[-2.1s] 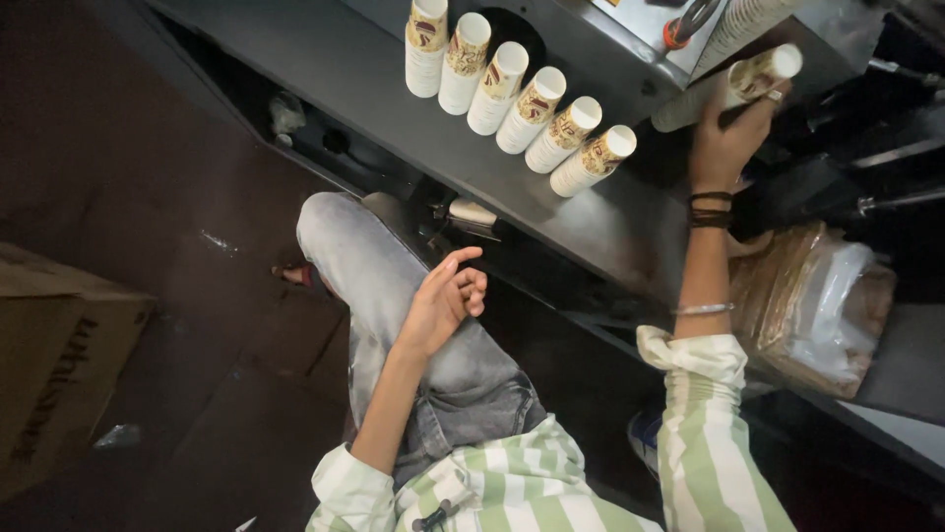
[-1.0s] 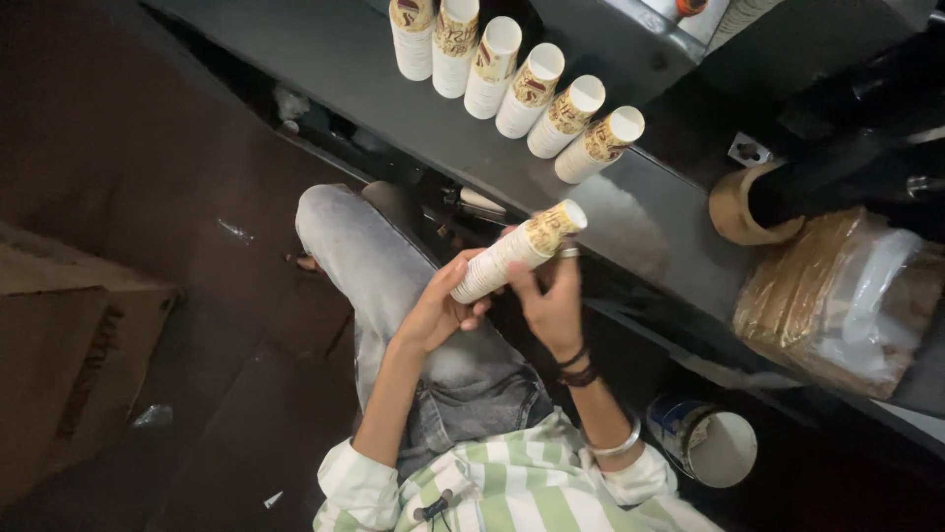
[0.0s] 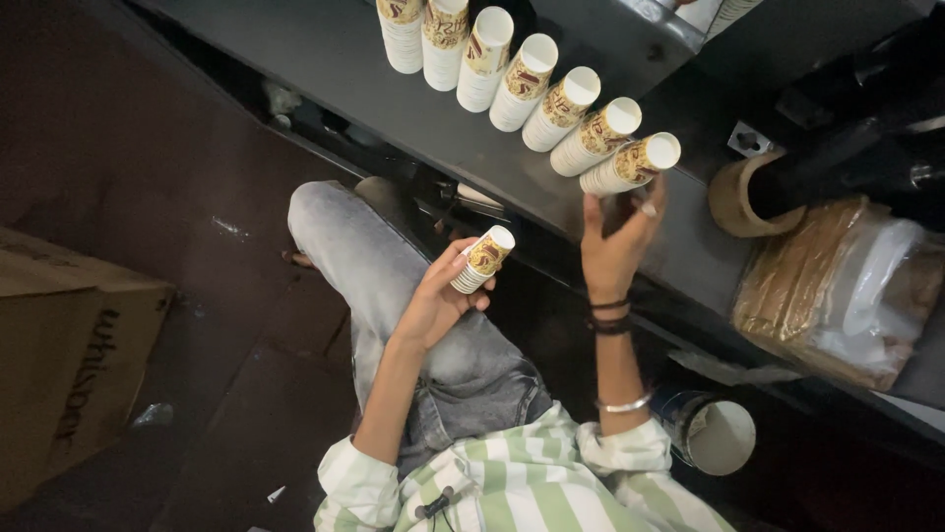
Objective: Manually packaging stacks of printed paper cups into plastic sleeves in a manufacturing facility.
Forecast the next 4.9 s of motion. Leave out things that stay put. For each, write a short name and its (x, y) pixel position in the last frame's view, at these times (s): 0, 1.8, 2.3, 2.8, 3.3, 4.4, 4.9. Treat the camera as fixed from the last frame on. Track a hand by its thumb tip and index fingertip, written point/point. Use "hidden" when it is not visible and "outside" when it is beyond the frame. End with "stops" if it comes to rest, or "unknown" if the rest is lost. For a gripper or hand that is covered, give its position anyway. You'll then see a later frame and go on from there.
stack of printed paper cups: (483, 260) (660, 190) stops
short stack of printed paper cups: hidden hidden hidden hidden (739, 171) (683, 87) (683, 87)
left hand: (462, 253)/(486, 241) (449, 246)/(478, 234) (453, 244)/(481, 234) (450, 242)/(477, 230) (452, 241)/(479, 230) (454, 231)/(481, 220) (459, 231)/(484, 220)

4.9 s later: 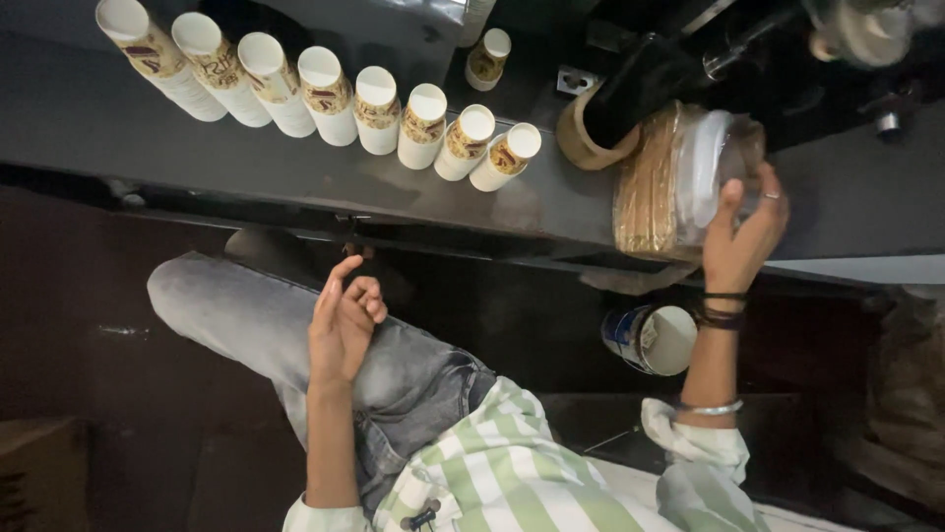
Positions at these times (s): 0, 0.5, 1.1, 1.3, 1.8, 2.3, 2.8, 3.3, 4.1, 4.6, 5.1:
bundle of clear plastic sleeves: hidden hidden (703, 158) (705, 149) (733, 156) (323, 363) (297, 410) (201, 427) (313, 397) (326, 378) (302, 407)
left hand: (334, 282)/(357, 260) (334, 282)/(357, 260) (331, 284)/(355, 262) (330, 284)/(354, 262) (325, 295)/(347, 273) (310, 365)/(306, 338) (215, 401)/(181, 373) (137, 422)/(132, 406) (290, 455)/(285, 439) (349, 394)/(355, 393) (343, 420)/(324, 389)
right hand: (731, 185)/(750, 172) (682, 179)/(697, 152) (711, 168)/(715, 164) (690, 166)/(714, 156) (716, 167)/(714, 177) (334, 344)/(333, 346) (332, 398)/(332, 397) (336, 405)/(334, 403) (370, 328)/(324, 328) (310, 364)/(278, 353) (358, 332)/(350, 335)

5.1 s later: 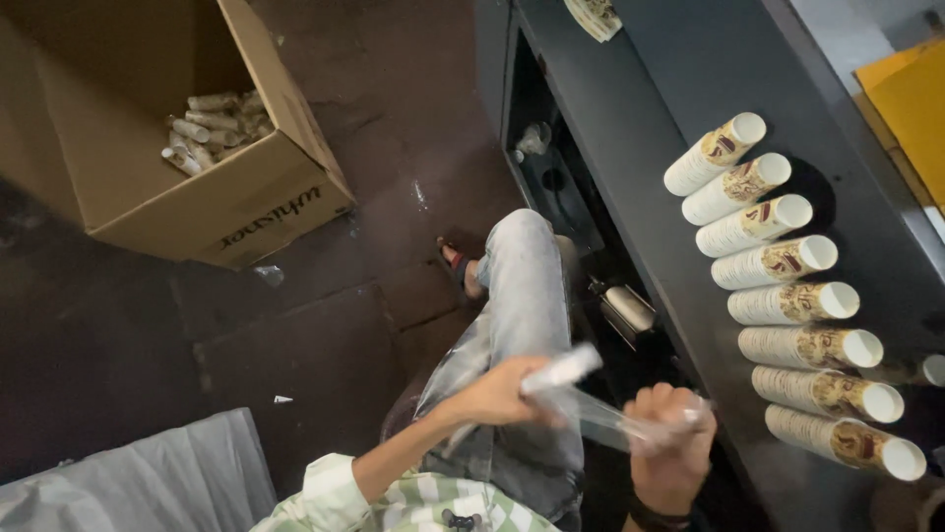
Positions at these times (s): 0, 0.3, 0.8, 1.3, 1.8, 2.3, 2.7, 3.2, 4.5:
stack of printed paper cups: (843, 440) (843, 440) (843, 440) (843, 440) (857, 465) (542, 408) (504, 430) (409, 340) hidden
bundle of clear plastic sleeves: (549, 378) (539, 356) (500, 345) (598, 418) (764, 473) (608, 374) (504, 372) (373, 288) (528, 391)
clear plastic sleeve: (620, 424) (567, 389) (530, 432) (557, 468) (866, 501) (553, 410) (513, 432) (413, 340) hidden
left hand: (562, 421)/(568, 387) (566, 362)/(575, 359) (523, 369)/(521, 373) (592, 436)/(590, 436) (828, 452)/(826, 451) (629, 396)/(616, 395) (526, 394)/(532, 388) (428, 376)/(439, 354) (551, 377)/(558, 371)
right hand: (655, 403)/(652, 400) (591, 361)/(568, 351) (596, 384)/(580, 399) (598, 455)/(590, 440) (903, 458)/(910, 445) (638, 428)/(605, 429) (573, 368)/(551, 379) (593, 391)/(590, 371) outside

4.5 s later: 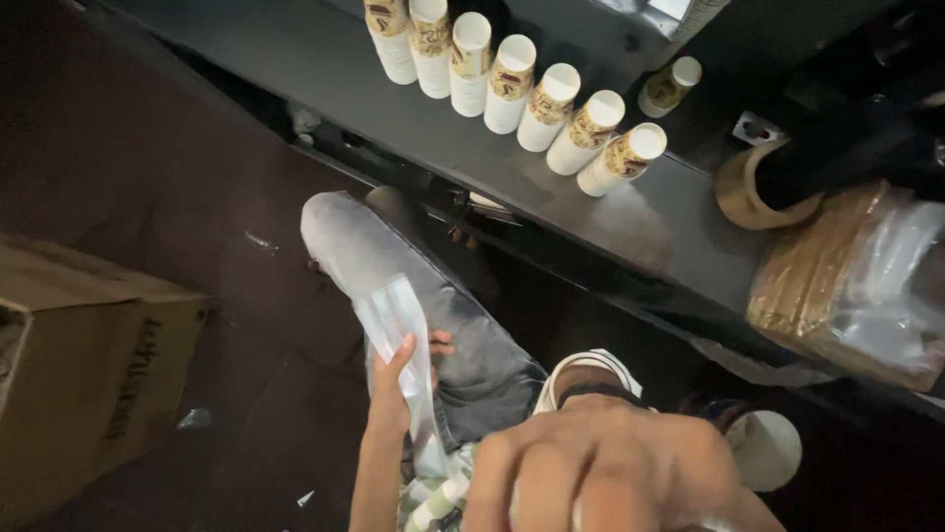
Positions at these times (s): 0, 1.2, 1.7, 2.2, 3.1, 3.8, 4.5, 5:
stack of printed paper cups: (622, 160) (622, 160) (622, 160) (622, 160) (622, 160) (622, 160) (589, 205) (442, 440)
bundle of clear plastic sleeves: (406, 362) (416, 367) (418, 356) (442, 356) (394, 361) (469, 372) (525, 277) (397, 340)
clear plastic sleeve: hidden hidden hidden hidden (356, 388) (465, 423) (605, 208) (442, 437)
left hand: (409, 337)/(422, 320) (415, 338)/(427, 324) (435, 350)/(441, 346) (457, 360)/(458, 365) (413, 340)/(414, 326) (472, 389)/(471, 380) (545, 235)/(550, 235) (435, 356)/(434, 348)
right hand: outside (800, 505)/outside (427, 339)/(437, 272) (465, 308)/(464, 302) (428, 313)/(417, 304) (471, 391)/(453, 377) (593, 201)/(593, 181) (434, 398)/(430, 417)

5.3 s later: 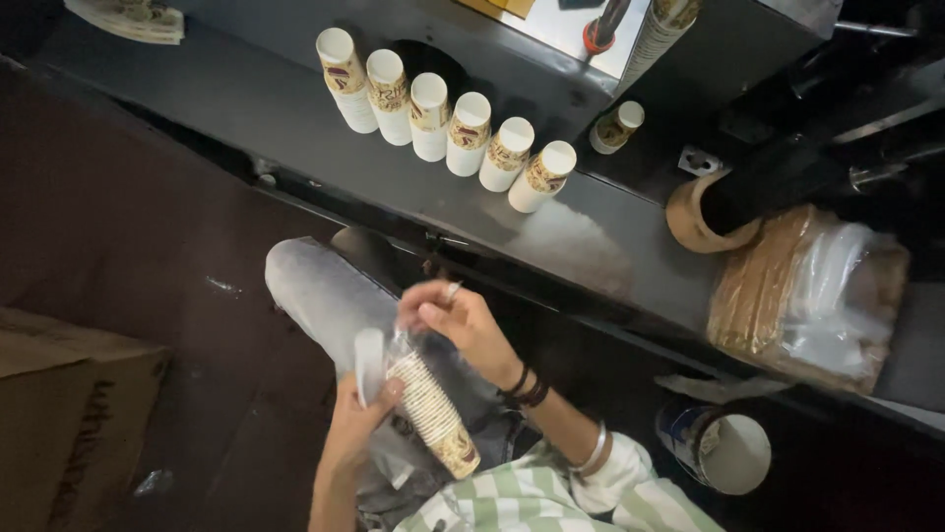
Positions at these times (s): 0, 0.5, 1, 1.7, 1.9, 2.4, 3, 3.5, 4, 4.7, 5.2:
stack of printed paper cups: (433, 414) (97, 457) hidden hidden hidden hidden hidden hidden hidden hidden hidden
stack of printed paper cups: (542, 176) (542, 176) (542, 176) (542, 176) (542, 176) (542, 176) (542, 176) (549, 182) (475, 327) (423, 440) hidden
bundle of clear plastic sleeves: (372, 392) (146, 493) (378, 379) (371, 381) (370, 376) (349, 362) (428, 388) (477, 226) (439, 296) (368, 387) (136, 498)
clear plastic sleeve: (430, 411) (96, 457) hidden hidden hidden hidden hidden hidden hidden hidden hidden
clear plastic sleeve: hidden hidden hidden (419, 376) (416, 380) (408, 396) (447, 443) (566, 188) (475, 327) (423, 437) hidden
left hand: (398, 385)/(396, 377) (300, 455)/(296, 434) (391, 383)/(346, 348) (404, 374)/(402, 373) (399, 366)/(406, 366) (395, 365)/(398, 362) (448, 404)/(443, 409) (525, 219)/(530, 211) (470, 286)/(479, 284) (401, 390)/(411, 379) (293, 432)/(275, 413)
right hand: (419, 319)/(404, 322) (414, 352)/(403, 321) (378, 404)/(374, 385) (423, 348)/(424, 346) (429, 352)/(424, 353) (421, 346)/(410, 333) (442, 417)/(447, 413) (567, 195)/(573, 171) (511, 275)/(513, 269) (438, 313)/(419, 321) (438, 327)/(429, 307)

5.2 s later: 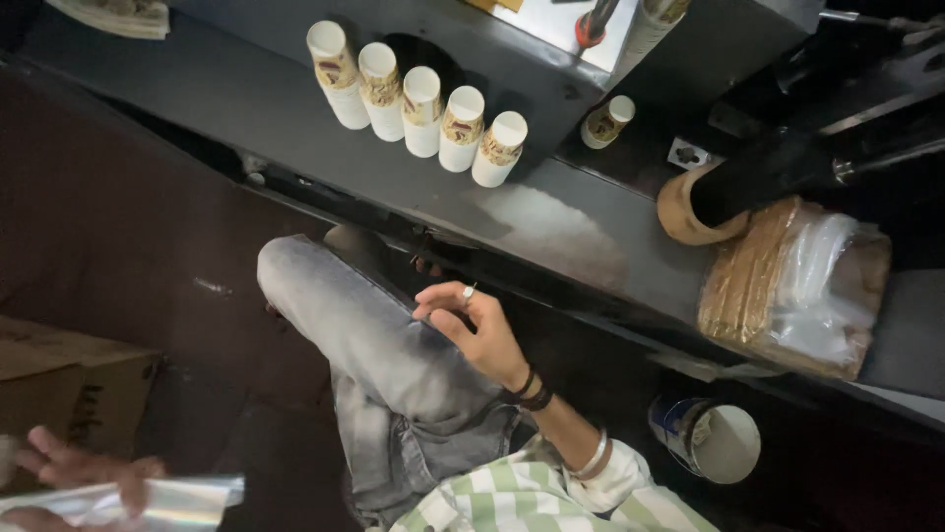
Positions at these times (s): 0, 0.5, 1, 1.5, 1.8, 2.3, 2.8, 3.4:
stack of printed paper cups: (498, 149) (498, 149) (498, 149) (498, 149) (498, 149) (498, 149) (498, 149) (484, 167)
bundle of clear plastic sleeves: (125, 504) (389, 348) (371, 367) (354, 349) (347, 365) (370, 348) (403, 287) (444, 243)
clear plastic sleeve: hidden hidden (414, 374) (398, 428) (313, 429) (330, 388) (428, 302) (481, 213)
left hand: (286, 432)/(267, 414) (416, 369)/(365, 323) (403, 366)/(406, 369) (401, 356)/(405, 349) (388, 367)/(391, 353) (402, 377)/(404, 371) (443, 284)/(449, 281) (465, 214)/(468, 208)
right hand: (426, 323)/(417, 303) (392, 372)/(391, 360) (412, 340)/(420, 340) (441, 341)/(426, 359) (408, 338)/(392, 326) (409, 380)/(419, 391) (484, 256)/(482, 256) (521, 182)/(522, 172)

